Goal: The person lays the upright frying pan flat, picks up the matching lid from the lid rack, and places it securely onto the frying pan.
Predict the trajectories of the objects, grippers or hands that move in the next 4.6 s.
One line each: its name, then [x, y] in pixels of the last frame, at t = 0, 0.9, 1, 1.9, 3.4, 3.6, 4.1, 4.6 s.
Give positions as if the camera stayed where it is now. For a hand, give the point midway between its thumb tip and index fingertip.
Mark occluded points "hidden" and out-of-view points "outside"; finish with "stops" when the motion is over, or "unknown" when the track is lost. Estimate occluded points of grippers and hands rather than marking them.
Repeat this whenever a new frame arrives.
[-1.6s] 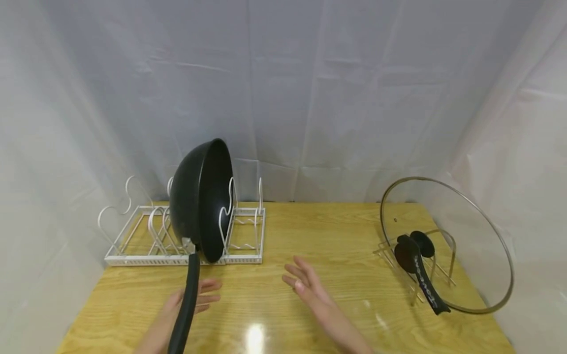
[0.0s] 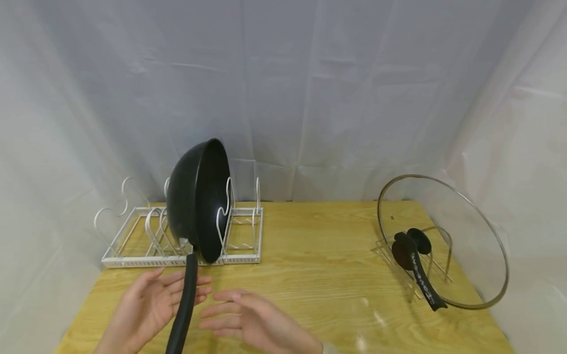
left hand: [177, 266] [180, 264] [182, 264] [194, 261] [203, 268] stops
right hand: [215, 292] [175, 314] [173, 312] [168, 312] [168, 326] [170, 324] [172, 326] [167, 333]

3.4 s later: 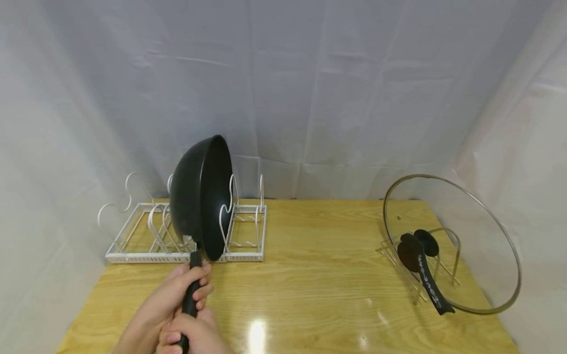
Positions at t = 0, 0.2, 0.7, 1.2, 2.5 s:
black frying pan: [203, 198] [202, 197] [200, 195] [199, 192] [193, 183]
right hand: [169, 325] [171, 323] [173, 325] [167, 332] [157, 338]

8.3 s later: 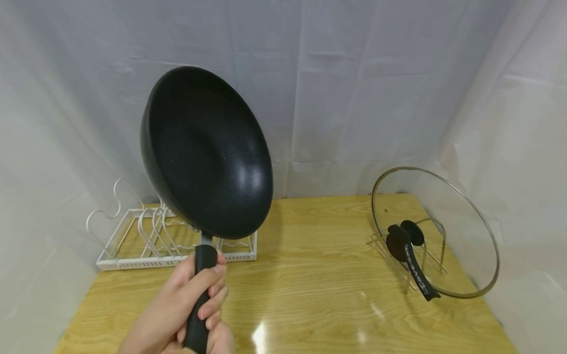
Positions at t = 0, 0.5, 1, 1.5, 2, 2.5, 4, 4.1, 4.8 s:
black frying pan: [206, 153] [208, 159] [210, 163] [214, 169] [217, 174] [221, 174] [222, 181] [221, 180] hidden

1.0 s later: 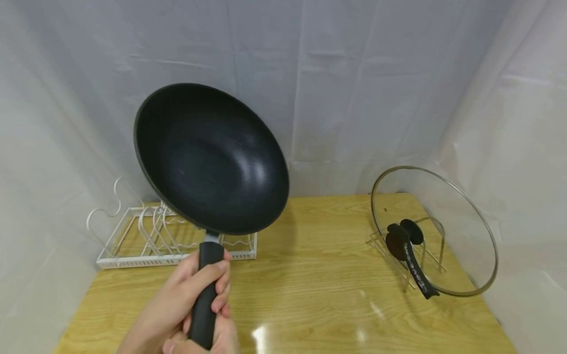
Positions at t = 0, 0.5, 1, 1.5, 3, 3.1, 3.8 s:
black frying pan: [212, 161] [216, 168] [218, 172] [222, 172] [223, 179] [222, 178] hidden
right hand: [170, 335] [180, 326] [174, 333] [176, 331] [182, 324] [185, 320] unknown

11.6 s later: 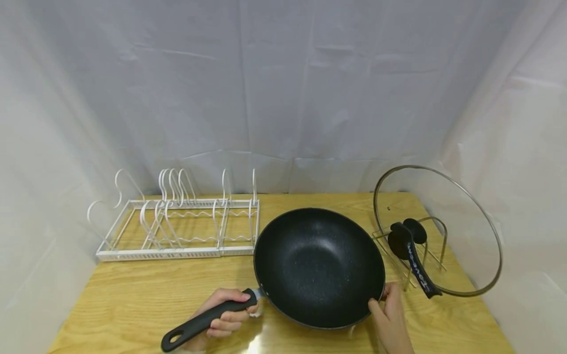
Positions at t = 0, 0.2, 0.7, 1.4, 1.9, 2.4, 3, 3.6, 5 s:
left hand: [242, 298] [242, 299] [237, 291] [230, 291] [235, 290] [239, 293] [248, 310] [263, 312] [333, 258]
right hand: [365, 291] [365, 292] [362, 297] [355, 302] [357, 303] [357, 304] [367, 300] [389, 286] [403, 248]

